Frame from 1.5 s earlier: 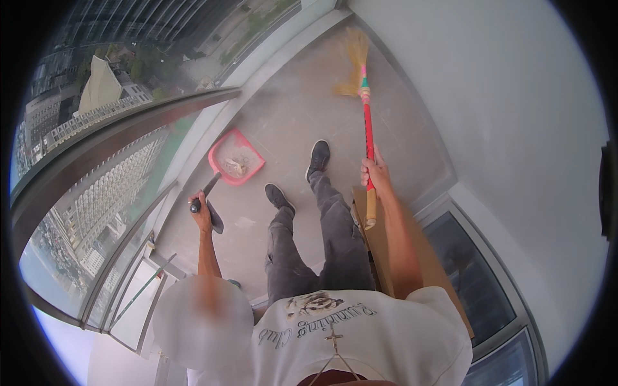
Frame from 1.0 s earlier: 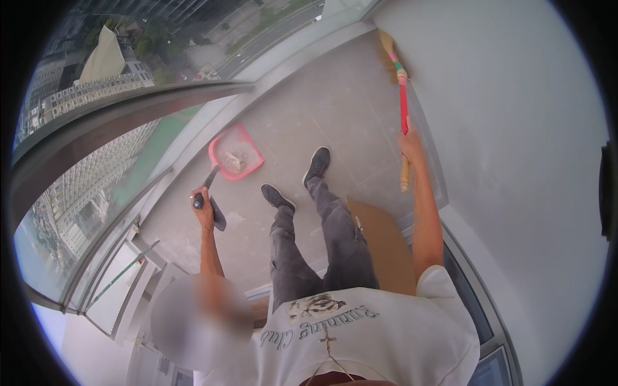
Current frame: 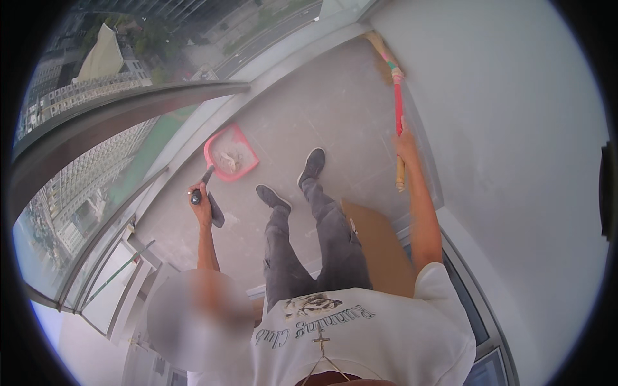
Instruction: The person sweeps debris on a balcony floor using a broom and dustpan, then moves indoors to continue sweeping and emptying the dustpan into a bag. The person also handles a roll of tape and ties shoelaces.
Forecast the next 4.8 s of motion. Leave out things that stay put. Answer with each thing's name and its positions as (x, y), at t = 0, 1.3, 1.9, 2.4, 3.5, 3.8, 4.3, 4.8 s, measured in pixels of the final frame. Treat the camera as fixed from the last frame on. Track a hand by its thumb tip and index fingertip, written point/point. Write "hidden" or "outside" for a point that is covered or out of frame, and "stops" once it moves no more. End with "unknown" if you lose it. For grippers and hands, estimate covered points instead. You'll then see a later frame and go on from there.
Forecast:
straw broom with red handle: (398, 87) (289, 143) (264, 172) (311, 198) (188, 214) (211, 226) (193, 250) (183, 217)
pink long-handled dustpan: (230, 156) (218, 173) (207, 186) (189, 218) (148, 235) (147, 235) (148, 241) (146, 242)
dark metal scraper: (216, 212) (219, 205) (214, 213) (192, 247) (158, 254) (157, 259) (157, 267) (152, 266)
left hand: (203, 185)/(203, 188) (204, 180)/(204, 183) (199, 191)/(199, 192) (175, 231)/(177, 231) (146, 239)/(148, 241) (146, 245)/(148, 246) (148, 252)/(149, 254) (141, 253)/(142, 254)
right hand: (393, 134)/(402, 114) (301, 182)/(307, 161) (277, 206)/(287, 186) (307, 238)/(322, 222) (215, 245)/(210, 228) (226, 271)/(230, 256) (206, 289)/(213, 274) (193, 244)/(195, 230)

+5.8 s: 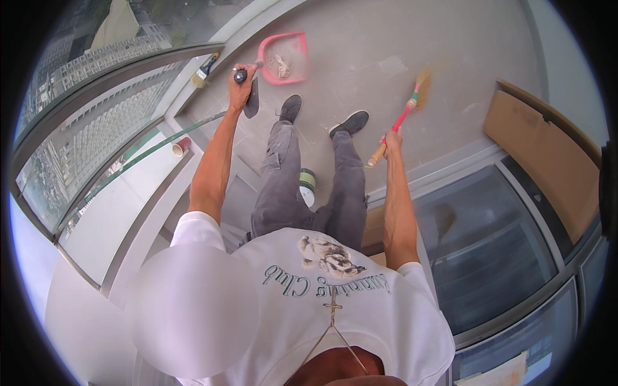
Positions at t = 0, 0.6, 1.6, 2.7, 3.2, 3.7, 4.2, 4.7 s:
straw broom with red handle: (409, 108) (350, 88) (337, 194) (305, 227) (261, 193) (222, 153) (234, 185) (258, 255)
pink long-handled dustpan: (281, 60) (268, 58) (306, 98) (318, 258) (300, 269) (285, 259) (274, 353) (277, 373)
dark metal scraper: (252, 99) (236, 92) (223, 102) (224, 220) (222, 226) (153, 186) (147, 286) (212, 338)
left hand: (254, 66)/(250, 70) (233, 62)/(231, 67) (239, 71)/(236, 76) (265, 225)/(265, 206) (250, 222)/(243, 201) (165, 153)/(163, 147) (179, 342)/(180, 309) (269, 370)/(275, 357)
right hand: (385, 131)/(398, 126) (323, 136)/(341, 122) (300, 221)/(315, 212) (292, 227)/(292, 216) (262, 208)/(271, 195) (243, 140)/(254, 135) (281, 168)/(321, 192) (311, 270)/(321, 272)

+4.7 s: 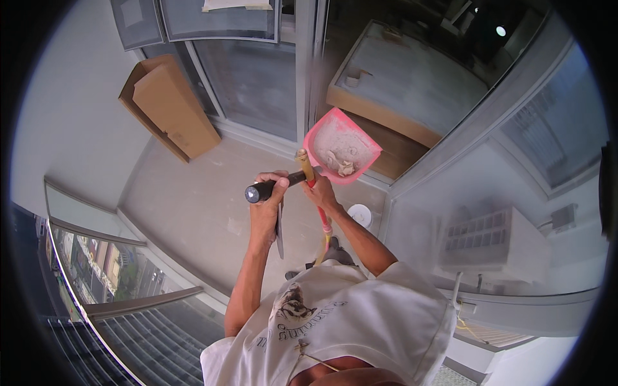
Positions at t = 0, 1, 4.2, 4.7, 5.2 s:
straw broom with red handle: (323, 217) (402, 125) outside outside outside
pink long-handled dustpan: (338, 151) (397, 52) outside outside outside
dark metal scraper: (280, 232) (369, 54) hidden hidden hidden
left hand: (283, 179)/(281, 181) (391, 18)/(384, 23) outside unknown
right hand: (300, 180)/(303, 172) (408, 103)/(411, 96) outside outside outside

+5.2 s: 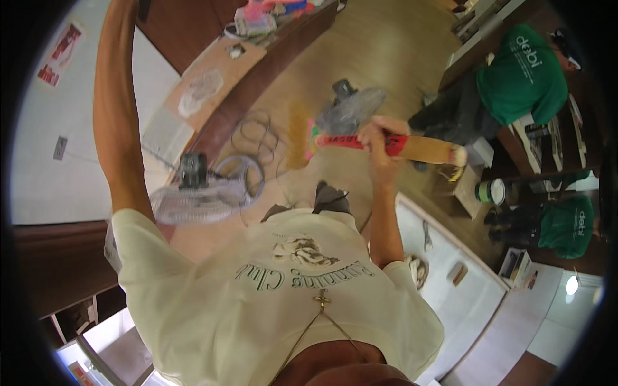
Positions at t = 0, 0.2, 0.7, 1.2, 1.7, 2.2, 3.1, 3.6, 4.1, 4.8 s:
straw broom with red handle: (333, 141) (349, 82) (340, 21) outside outside outside outside outside outside (456, 4)
right hand: (372, 128)/(379, 120) (368, 60)/(371, 53) (351, 8)/(352, 5) outside outside outside outside outside outside (459, 4)/(458, 6)

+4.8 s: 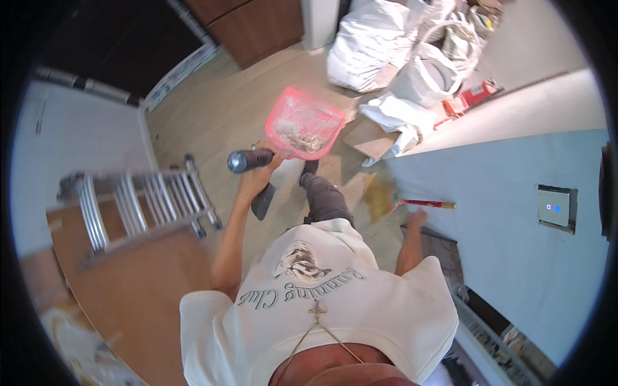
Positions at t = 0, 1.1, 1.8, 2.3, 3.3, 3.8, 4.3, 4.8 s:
pink long-handled dustpan: (302, 125) outside (462, 14) outside outside (480, 9) (463, 15) (456, 9)
dark metal scraper: (263, 201) hidden outside outside (328, 18) (375, 21) (377, 34) (378, 54)
white woven rubbish sack: (370, 46) (370, 46) (370, 46) (370, 46) (370, 46) (375, 48) (371, 53) (367, 59)
left hand: (285, 156)/(278, 156) outside outside outside (332, 2)/(322, 5) (381, 7)/(379, 19) (380, 23)/(380, 30) (384, 41)/(382, 45)
right hand: (415, 204)/(416, 206) (423, 21)/(420, 21) (451, 19)/(449, 21) outside/(469, 1) outside (491, 24)/(486, 24) (484, 31)/(481, 33) (482, 27)/(478, 28)

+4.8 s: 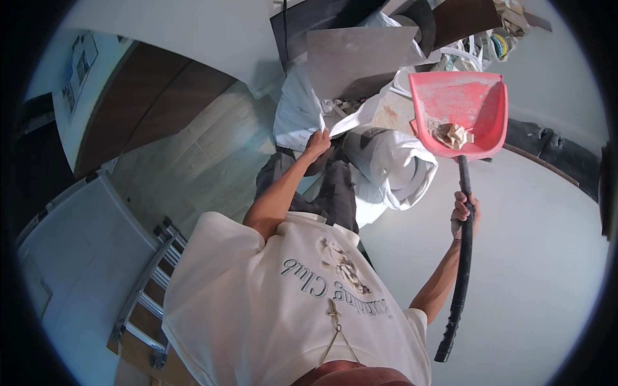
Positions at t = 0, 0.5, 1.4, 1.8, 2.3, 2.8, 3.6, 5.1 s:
pink long-handled dustpan: (459, 121) (465, 128) (423, 124) (380, 118) (358, 112) (365, 104) (438, 161) (271, 268)
dark metal scraper: (319, 162) (310, 199) (320, 176) (323, 173) (325, 169) (324, 162) (307, 145) (287, 113)
white woven rubbish sack: (314, 111) (317, 133) (325, 132) (323, 132) (317, 130) (322, 125) (336, 128) (327, 122)
left hand: (329, 134)/(327, 135) (322, 171)/(318, 171) (333, 152)/(329, 150) (335, 151)/(333, 147) (335, 143)/(331, 146) (334, 141)/(333, 140) (321, 119)/(320, 127) (309, 114)/(302, 121)
right hand: (473, 197)/(466, 195) (482, 196)/(475, 195) (451, 169)/(448, 169) (404, 159)/(410, 141) (382, 156)/(397, 134) (383, 157)/(401, 138) (428, 210)/(431, 205) (247, 272)/(246, 268)

